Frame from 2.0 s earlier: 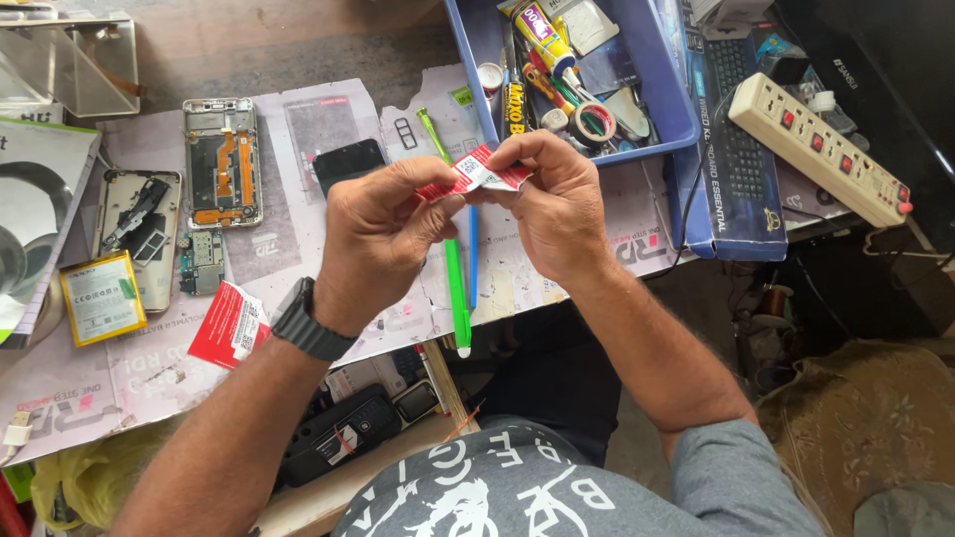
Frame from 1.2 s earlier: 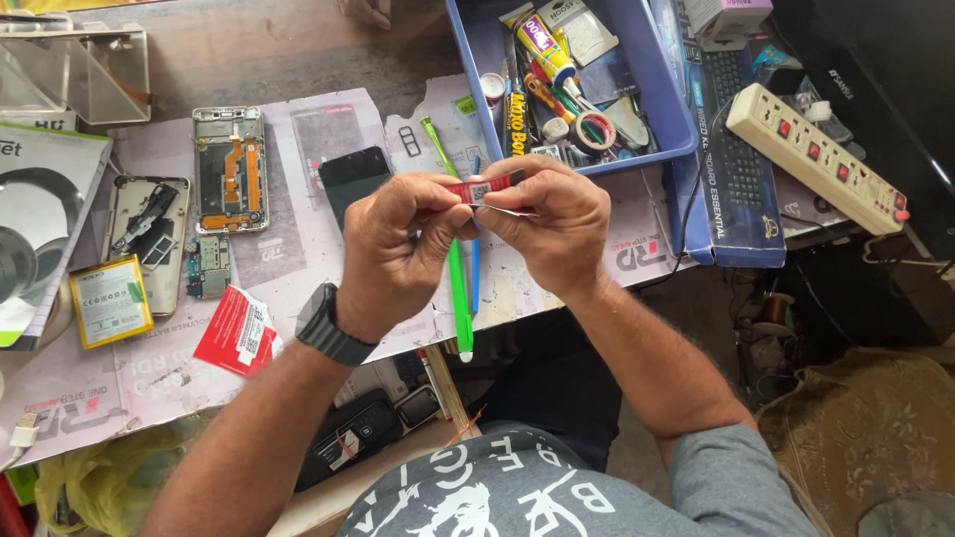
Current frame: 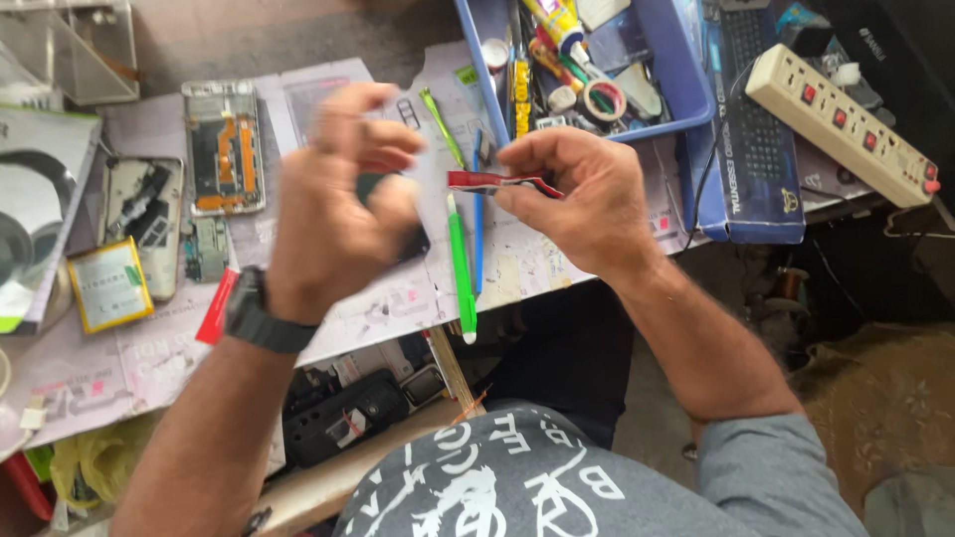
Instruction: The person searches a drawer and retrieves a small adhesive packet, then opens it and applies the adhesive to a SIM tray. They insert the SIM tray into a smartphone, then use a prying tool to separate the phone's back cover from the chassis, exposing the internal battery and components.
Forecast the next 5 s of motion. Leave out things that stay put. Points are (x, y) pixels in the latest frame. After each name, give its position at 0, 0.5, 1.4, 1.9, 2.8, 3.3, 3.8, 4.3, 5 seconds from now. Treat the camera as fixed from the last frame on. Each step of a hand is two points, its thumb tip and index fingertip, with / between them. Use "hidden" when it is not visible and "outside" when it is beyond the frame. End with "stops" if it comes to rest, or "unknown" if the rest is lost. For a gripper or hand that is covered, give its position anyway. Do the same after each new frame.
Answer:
red SIM card pack: (501, 182) (507, 195) (453, 218) (450, 210) (452, 200) (451, 227) (439, 225) (433, 256) (436, 249)
left hand: (396, 173)/(387, 96) (373, 160)/(392, 116) (436, 224)/(446, 226) (449, 222)/(457, 223) (456, 224)/(462, 205) (457, 236)/(464, 243) (423, 214)/(426, 210) (421, 204)/(429, 212) (431, 200)/(434, 209)
right hand: (499, 199)/(504, 156) (501, 209)/(509, 164) (483, 228)/(457, 208) (475, 213)/(475, 184) (461, 197)/(473, 167) (459, 205)/(456, 180) (448, 226)/(440, 202) (437, 205)/(438, 196) (451, 217)/(459, 205)

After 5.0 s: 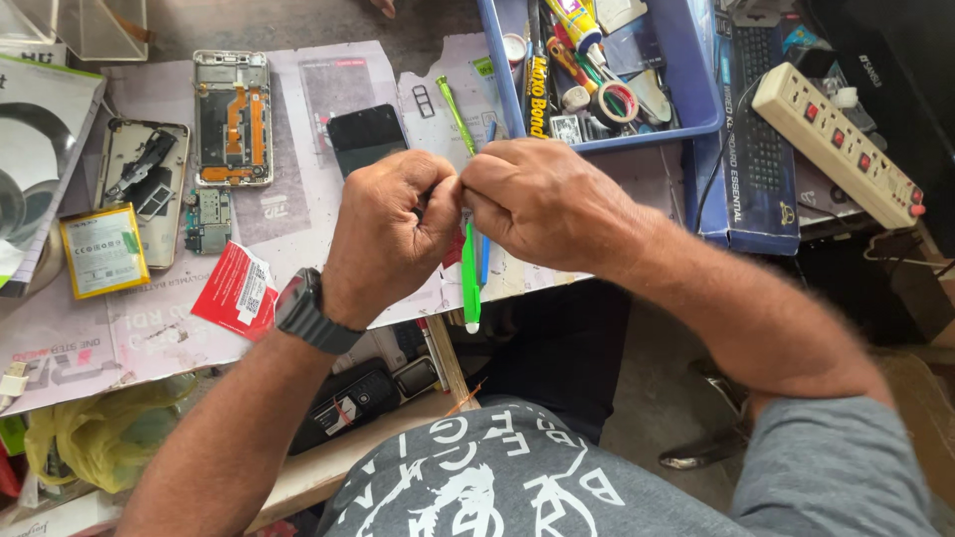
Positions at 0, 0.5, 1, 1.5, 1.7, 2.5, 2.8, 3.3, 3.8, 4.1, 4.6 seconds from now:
red SIM card pack: (454, 236) (466, 256) (461, 252) (473, 229) (472, 234) (451, 194) (383, 132) (379, 133) (449, 171) (455, 192) (461, 184)
left hand: (453, 186)/(455, 195) (471, 189)/(480, 204) (470, 179)/(478, 199) (470, 176)/(485, 191) (474, 187)/(488, 202) (456, 164)/(476, 172) (378, 105)/(394, 113) (396, 132)/(394, 130) (411, 168)/(424, 156) (422, 190)/(434, 182) (441, 192)/(446, 205)
right hand: (472, 204)/(480, 193) (490, 202)/(513, 209) (488, 203)/(513, 203) (490, 181)/(497, 175) (493, 194)/(502, 188) (481, 182)/(494, 169) (475, 164)/(454, 150) (418, 155)/(418, 133) (477, 161)/(460, 152) (492, 176)/(480, 174) (458, 196)/(462, 158)

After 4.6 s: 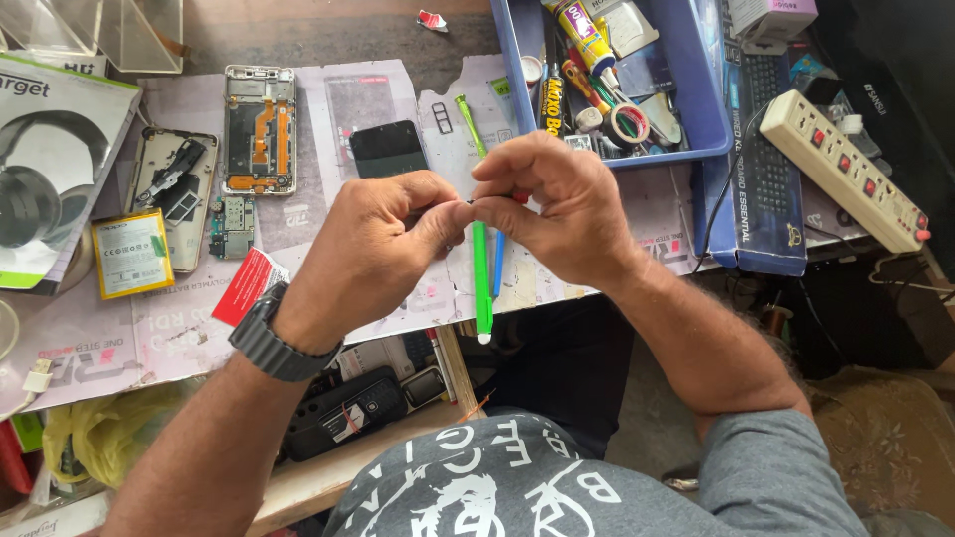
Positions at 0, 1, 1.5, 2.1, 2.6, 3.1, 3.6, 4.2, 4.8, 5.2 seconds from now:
red SIM card pack: (480, 200) (480, 203) (476, 210) (458, 178) (455, 171) (490, 35) hidden hidden hidden hidden
torn red packet with barcode label: (248, 289) (248, 289) (248, 289) (248, 289) (248, 289) (270, 308) (290, 324) (261, 378) (275, 422) (275, 422)
wooden drawer: (298, 421) (298, 421) (298, 421) (298, 421) (298, 421) (298, 421) (298, 421) (298, 421) (189, 461) (264, 444)
left hand: (461, 208)/(466, 220) (477, 225)/(474, 189) (464, 205)/(454, 193) (454, 176)/(442, 191) (444, 164)/(439, 171) (362, 260)/(336, 224) (313, 352)/(266, 314) (217, 415)/(216, 408) (284, 484)/(232, 459) (265, 522)/(223, 496)
right hand: (477, 211)/(482, 175) (482, 183)/(493, 180) (495, 236)/(465, 187) (465, 185)/(459, 165) (465, 167)/(464, 170) (502, 35)/(501, 38) (408, 279)/(413, 259) (373, 314)/(372, 287) (394, 360)/(398, 331) (443, 326)/(454, 310)

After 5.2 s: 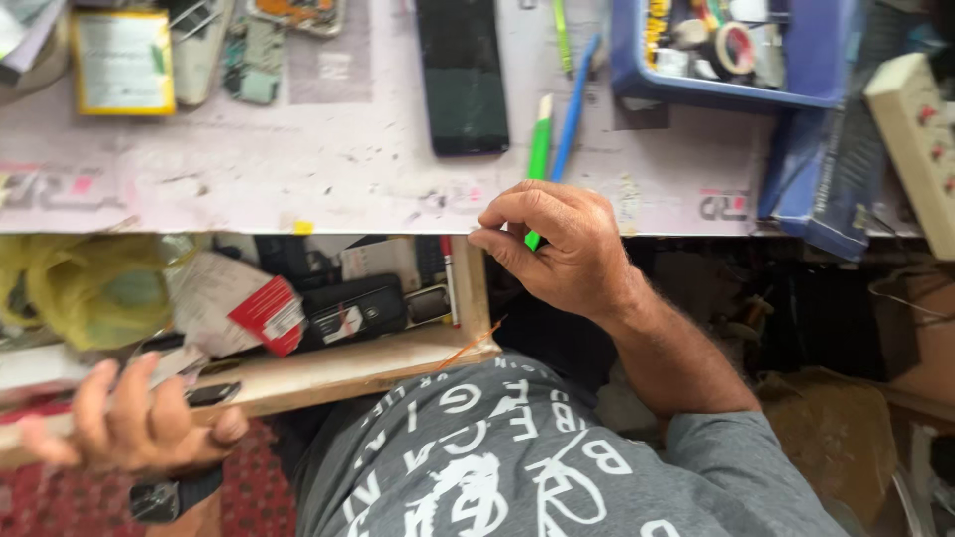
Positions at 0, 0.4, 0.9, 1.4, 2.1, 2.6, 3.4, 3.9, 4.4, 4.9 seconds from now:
wooden drawer: (246, 325) (280, 267) hidden hidden hidden hidden hidden hidden hidden hidden
small black SIM tray: outside outside outside outside outside (489, 17) (409, 95) (426, 110) stops
blue smartphone with black screen: (463, 72) (463, 72) (463, 72) (463, 72) (463, 72) (463, 72) (472, 45) (487, 48) stops
green utility knife: (539, 161) (539, 161) (539, 161) (539, 161) (539, 161) (539, 161) (539, 161) (591, 66) (612, 15) (612, 15)
blue-handled brush: (573, 112) (573, 112) (573, 112) (603, 84) (611, 124) hidden hidden outside (639, 10) (639, 10)
left hand: (225, 409)/(174, 373) (181, 305)/(84, 259) (240, 247)/(175, 202) (449, 123)/(425, 101) (430, 122)/(407, 114) (402, 96)/(372, 70) (394, 110)/(406, 78) (412, 115)/(427, 88) (429, 116)/(419, 82) (432, 118)/(419, 82)
right hand: (478, 230)/(497, 214) (590, 147)/(615, 139) (578, 140)/(589, 105) (590, 118)/(608, 87) outside (441, 75)/(438, 43) (454, 112)/(501, 34) (555, 129)/(573, 107) outside unknown

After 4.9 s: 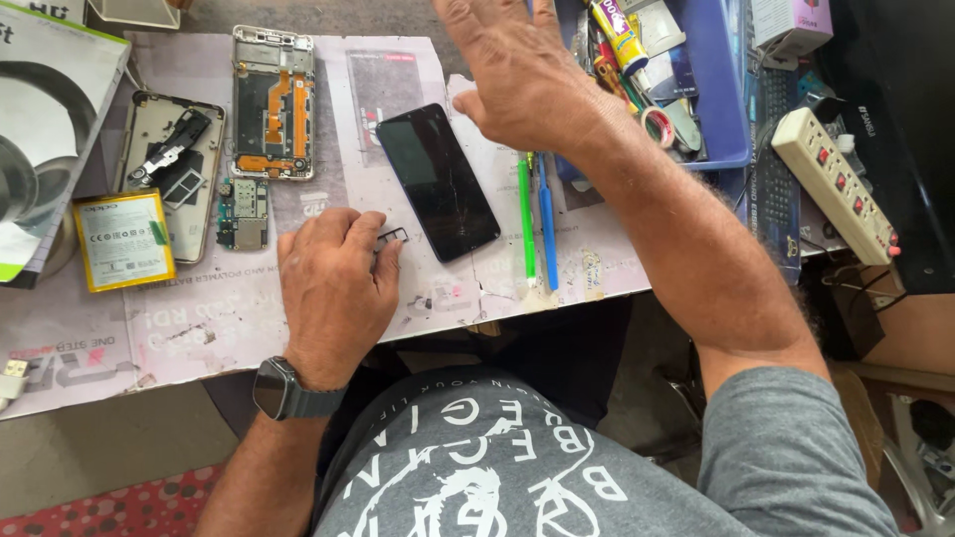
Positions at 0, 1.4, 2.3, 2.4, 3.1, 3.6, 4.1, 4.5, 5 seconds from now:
green utility knife: (527, 218) (527, 218) (527, 218) (527, 218) (555, 198) (549, 192) (547, 209) (568, 214) (572, 209)

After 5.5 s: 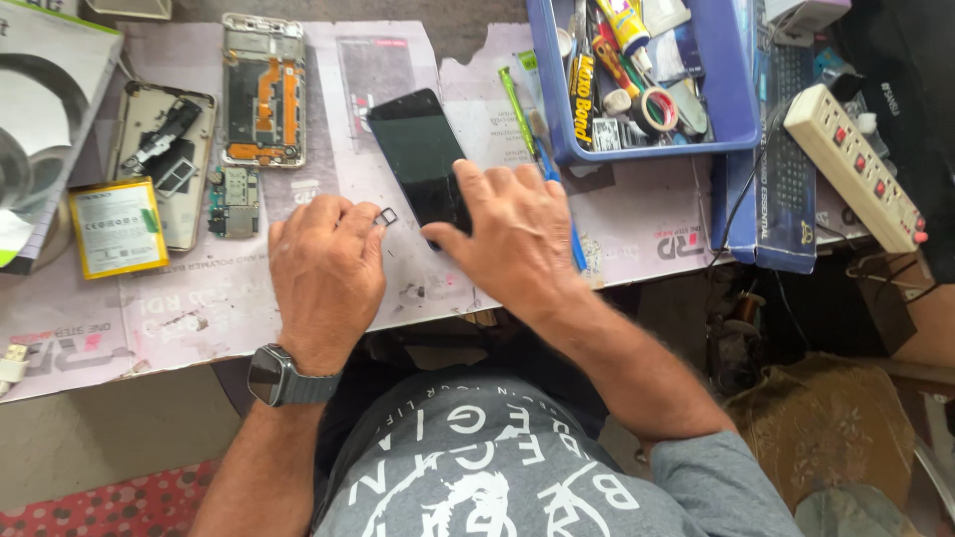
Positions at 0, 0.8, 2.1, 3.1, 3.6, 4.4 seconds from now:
small black SIM tray: (385, 218) (382, 222) (379, 239) (376, 243) (376, 244) hidden
blue smartphone with black screen: (421, 164) (442, 160) (474, 283) stops
left hand: (384, 231)/(376, 208) (379, 236)/(372, 197) (443, 274)/(405, 233) (447, 274)/(401, 243) (448, 273)/(400, 245) (451, 267)/(403, 234)
right hand: (434, 229)/(468, 161) (464, 194)/(474, 181) (518, 333)/(438, 249) (511, 329)/(440, 250) (509, 324)/(441, 253) (502, 314)/(441, 244)

